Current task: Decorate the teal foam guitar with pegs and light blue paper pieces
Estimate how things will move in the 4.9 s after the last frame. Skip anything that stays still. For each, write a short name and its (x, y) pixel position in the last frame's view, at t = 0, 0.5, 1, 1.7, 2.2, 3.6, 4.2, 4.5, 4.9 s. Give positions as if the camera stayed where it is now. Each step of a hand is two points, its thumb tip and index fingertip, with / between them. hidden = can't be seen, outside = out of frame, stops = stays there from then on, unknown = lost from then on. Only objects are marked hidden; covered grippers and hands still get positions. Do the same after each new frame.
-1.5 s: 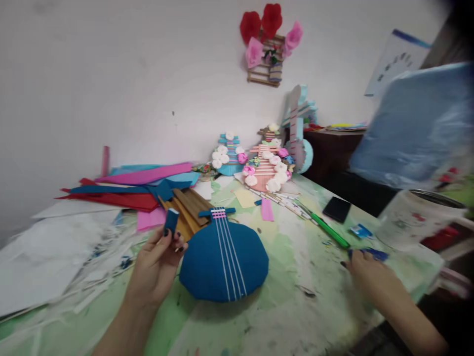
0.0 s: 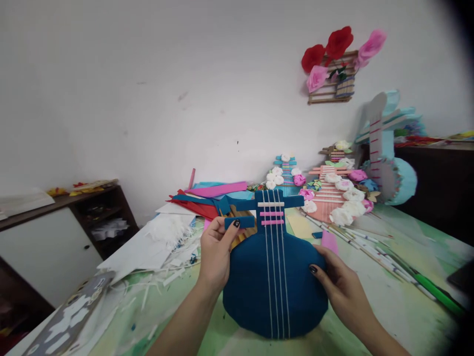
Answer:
teal foam guitar: (275, 275) (275, 276) (275, 276) (275, 276) (274, 274) (271, 260) (273, 264) stops
left hand: (239, 220)/(235, 222) (239, 221)/(237, 222) (239, 221)/(237, 223) (244, 222)/(240, 219) (254, 219)/(248, 214) (258, 217)/(252, 212) stops
right hand: (312, 264)/(307, 249) (312, 266)/(308, 249) (313, 268)/(308, 250) (308, 258)/(299, 243) (281, 226)/(276, 218) (290, 223)/(277, 212) stops

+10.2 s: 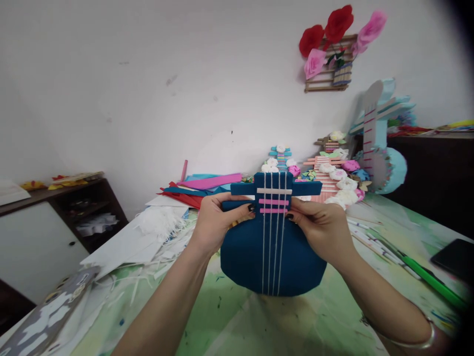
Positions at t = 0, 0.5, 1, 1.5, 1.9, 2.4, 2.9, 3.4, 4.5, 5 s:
small teal peg: (238, 206) (238, 205) (238, 205) (238, 205) (238, 205) (238, 205) (243, 200) (256, 187) (245, 197) (251, 194)
left hand: (255, 206)/(251, 198) (255, 205)/(251, 198) (255, 205)/(251, 198) (256, 204)/(251, 197) (256, 204)/(251, 198) (255, 205)/(251, 197) (253, 208)/(250, 192) (235, 195)/(235, 191) (260, 210)/(260, 218) (216, 183)/(216, 189)
right hand: (288, 211)/(275, 207) (288, 211)/(276, 209) (288, 211)/(275, 208) (289, 211)/(276, 209) (288, 211)/(274, 207) (288, 211)/(273, 204) (289, 206)/(279, 195) (297, 200)/(291, 191) (289, 208)/(279, 197) unknown

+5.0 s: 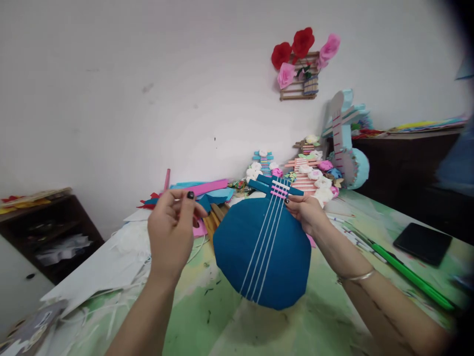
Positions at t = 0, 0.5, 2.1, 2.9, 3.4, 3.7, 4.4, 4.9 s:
teal foam guitar: (252, 254) (248, 252) (238, 256) stops
small teal peg: (233, 201) (239, 197) (247, 221) stops
small teal peg: hidden hidden hidden (290, 207) (257, 223) (266, 232) (288, 273) (281, 300)
blue hot glue gun: hidden hidden outside outside outside outside outside (410, 314)
left hand: (194, 194)/(194, 201) (234, 210)/(232, 211) (198, 208)/(191, 204) (236, 223)/(237, 215) (266, 231)/(266, 218) (276, 241)/(277, 239) (301, 265)/(296, 270) (287, 298)/(286, 293)

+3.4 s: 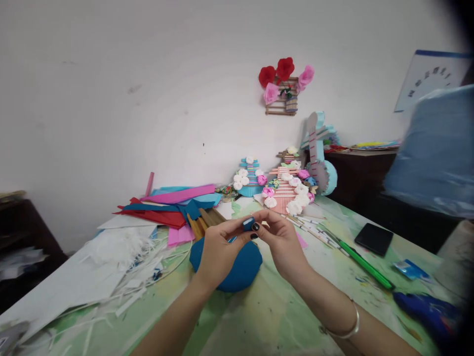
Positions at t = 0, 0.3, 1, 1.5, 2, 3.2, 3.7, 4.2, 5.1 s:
small teal peg: (248, 224) (256, 232) (273, 267) (268, 289) (238, 262) (261, 297) (248, 270) (262, 285) (260, 279)
blue hot glue gun: (428, 311) (428, 311) (462, 326) (354, 283) (282, 240) (419, 302) stops
left hand: (256, 232)/(256, 220) (265, 240)/(265, 238) (284, 259)/(280, 265) (273, 287)/(272, 284) (233, 256)/(239, 255) (268, 294)/(263, 294) (248, 264)/(241, 260) (260, 277)/(260, 274) (258, 282)/(256, 281)
right hand: (252, 224)/(252, 222) (321, 257)/(315, 246) (445, 329)/(461, 337) (334, 296)/(346, 295) (275, 250)/(283, 252) (413, 311)/(430, 319) (365, 289)/(359, 279) (263, 278)/(257, 273) (264, 283)/(259, 282)

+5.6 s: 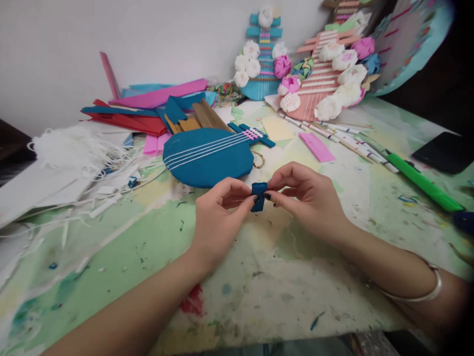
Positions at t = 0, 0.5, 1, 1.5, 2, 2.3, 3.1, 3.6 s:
left hand: (257, 197)/(254, 196) (254, 196)/(252, 191) (256, 196)/(255, 191) (254, 200)/(256, 197) (255, 201)/(257, 199) (254, 201)/(257, 201) (264, 200)/(255, 197) (260, 203)/(257, 206)
right hand: (267, 193)/(271, 187) (266, 194)/(270, 191) (268, 193)/(269, 192) (267, 194)/(267, 194) (265, 198)/(263, 197) (262, 200)/(263, 199) (264, 203)/(267, 198) (268, 206)/(266, 202)

